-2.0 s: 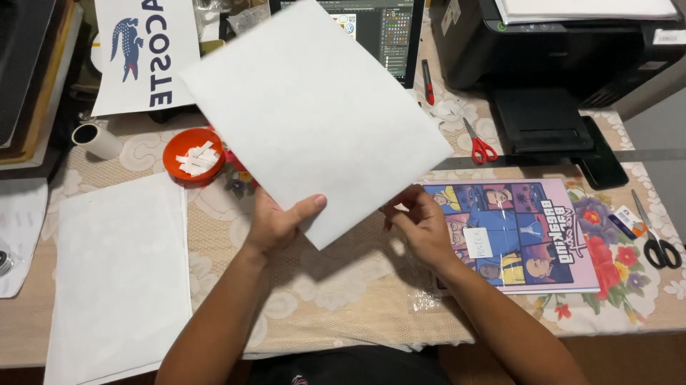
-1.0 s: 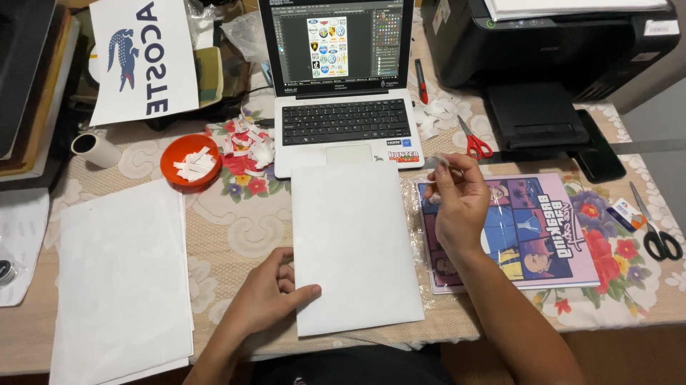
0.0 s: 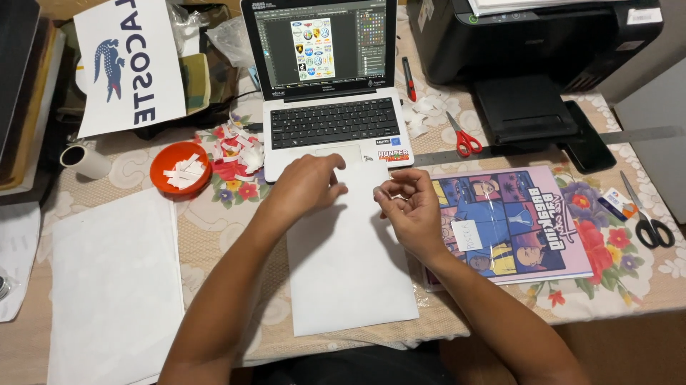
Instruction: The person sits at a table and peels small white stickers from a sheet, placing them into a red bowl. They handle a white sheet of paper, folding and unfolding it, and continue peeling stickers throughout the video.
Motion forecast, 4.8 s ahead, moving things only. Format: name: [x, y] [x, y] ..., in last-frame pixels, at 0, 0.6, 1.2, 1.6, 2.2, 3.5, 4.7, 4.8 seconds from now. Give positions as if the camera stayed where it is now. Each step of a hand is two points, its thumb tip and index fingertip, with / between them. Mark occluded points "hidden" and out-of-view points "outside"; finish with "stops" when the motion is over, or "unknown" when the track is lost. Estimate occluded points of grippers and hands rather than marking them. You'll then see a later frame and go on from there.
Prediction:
small white sticker piece: [383, 190] [399, 174] [401, 172] [382, 192] [388, 191] [402, 179] stops
left hand: [341, 191]/[342, 169] [400, 125]/[405, 122] [371, 138]/[375, 128] [360, 134]/[364, 124] [417, 106]/[420, 95] [433, 92]/[443, 97] [388, 184]/[398, 167] [388, 187]/[392, 169]
right hand: [377, 195]/[393, 179] [399, 179]/[401, 178] [395, 183]/[402, 173] [377, 194]/[391, 193] [382, 192]/[397, 195] [399, 181]/[411, 178] [399, 185]/[423, 172] [397, 186]/[422, 174]

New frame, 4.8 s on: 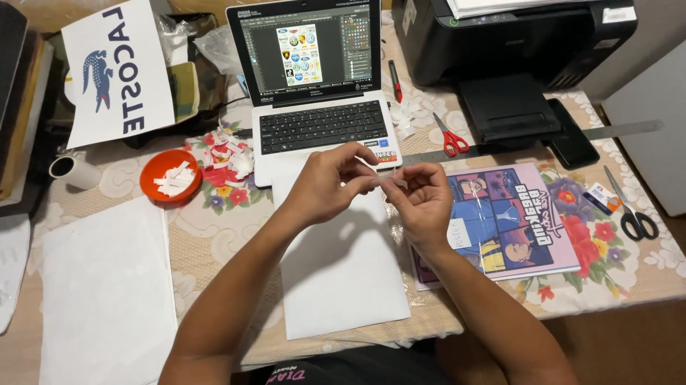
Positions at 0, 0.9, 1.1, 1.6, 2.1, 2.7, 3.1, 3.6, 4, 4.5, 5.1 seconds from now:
small white sticker piece: [384, 174] [395, 166] [396, 165] [397, 165] [398, 166] [406, 175] [406, 179] [405, 169] stops
left hand: [374, 183]/[377, 166] [387, 175]/[386, 157] [390, 177]/[387, 159] [390, 177]/[387, 161] [393, 181]/[390, 164] [395, 187]/[392, 169] [393, 184]/[391, 165] [398, 181]/[399, 170] [391, 176]/[388, 162] stops
right hand: [383, 183]/[407, 170] [398, 176]/[421, 168] [398, 176]/[421, 169] [401, 175]/[424, 169] [404, 176]/[428, 169] [404, 178]/[435, 167] [399, 178]/[414, 151] [406, 174]/[420, 172] [397, 177]/[405, 179] stops

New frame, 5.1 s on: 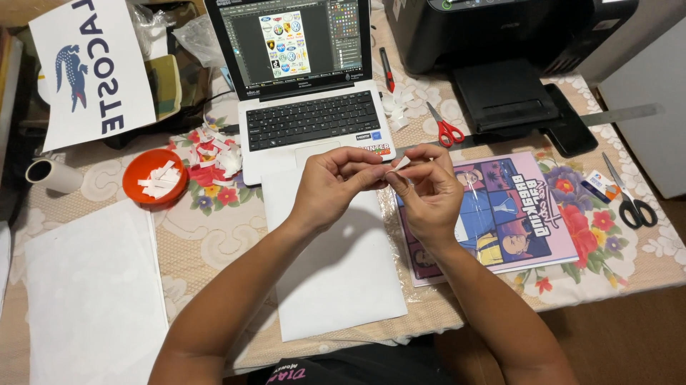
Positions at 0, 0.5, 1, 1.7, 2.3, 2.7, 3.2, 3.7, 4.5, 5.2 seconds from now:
left hand: [383, 170]/[383, 157] [381, 172]/[373, 155] [380, 172]/[374, 155] [381, 175]/[381, 155] [393, 184]/[379, 157] [391, 181]/[380, 165] [391, 174]/[392, 172] [389, 173]/[393, 174] [387, 172]/[390, 176] [380, 175]/[387, 175]
right hand: [390, 172]/[399, 173] [390, 174]/[399, 175] [388, 174]/[397, 171] [396, 169]/[406, 156] [391, 172]/[419, 148] [393, 174]/[416, 151] [394, 167]/[411, 147] [398, 169]/[420, 150] [404, 163]/[423, 153] [392, 171]/[424, 141]

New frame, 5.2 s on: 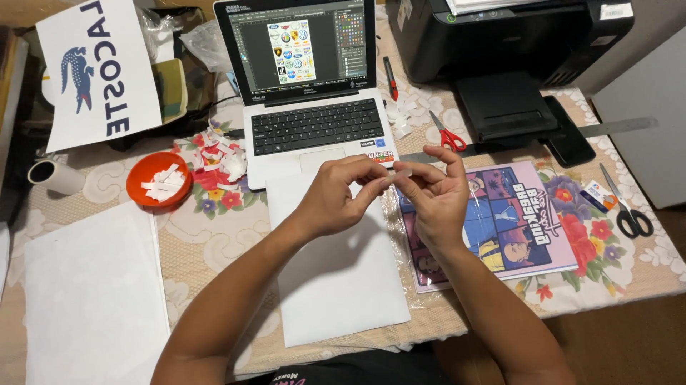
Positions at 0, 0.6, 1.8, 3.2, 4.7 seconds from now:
small white sticker piece: [397, 174] [394, 185] [386, 185] [370, 181] [374, 175]
left hand: [387, 181]/[394, 181] [392, 189]/[391, 187] [378, 184]/[376, 186] [158, 176]/[151, 176] [219, 168]/[217, 160]
right hand: [397, 177]/[428, 149] [394, 184]/[407, 168] [386, 178]/[390, 183] [375, 180]/[373, 187] [377, 184]/[380, 177]

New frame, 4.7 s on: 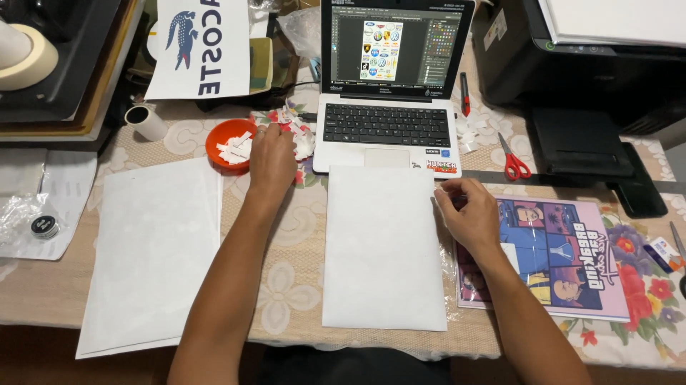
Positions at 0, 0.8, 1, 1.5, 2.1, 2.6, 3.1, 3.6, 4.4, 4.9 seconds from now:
white paper sheet: [384, 244] [384, 244] [384, 244] [384, 249] [400, 250] [399, 249] [392, 242] [395, 245] [369, 164] [393, 143]
left hand: [288, 148]/[289, 140] [287, 143]/[289, 138] [291, 185]/[296, 182] [342, 193]/[328, 179] [375, 191]/[377, 186] [371, 186]/[371, 183] [367, 182]/[364, 178] [371, 186]/[368, 183] [299, 137]/[291, 117] [360, 191]/[330, 225]
right hand: [438, 195]/[443, 188] [433, 200]/[444, 185] [432, 199]/[444, 182] [424, 204]/[442, 175] [447, 193]/[483, 156] [433, 171]/[431, 157] [442, 162]/[436, 144] [429, 167]/[431, 133] [450, 182]/[460, 135] [490, 120]/[524, 91]

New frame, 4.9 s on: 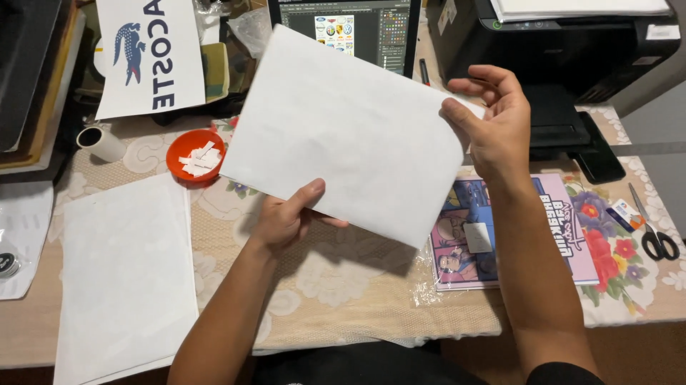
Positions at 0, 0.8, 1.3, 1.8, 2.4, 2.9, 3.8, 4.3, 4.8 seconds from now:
white paper sheet: [348, 137] [317, 123] [297, 135] [314, 136] [333, 110] [321, 112] [335, 109] [325, 121] [318, 122]
left hand: [325, 188]/[297, 225] [314, 197]/[313, 181] [339, 207]/[331, 186] [352, 212]/[345, 180] [303, 182]/[302, 160] [319, 180]/[329, 174] [328, 187]/[343, 176] [308, 180]/[314, 165] [297, 178]/[298, 160]
right hand: [443, 104]/[471, 72] [375, 178]/[383, 165] [357, 198]/[364, 201] [362, 200]/[369, 206] [347, 210]/[354, 212] [340, 214]/[344, 218] [343, 210]/[347, 213] [338, 219]/[345, 224] [340, 223]/[346, 225]

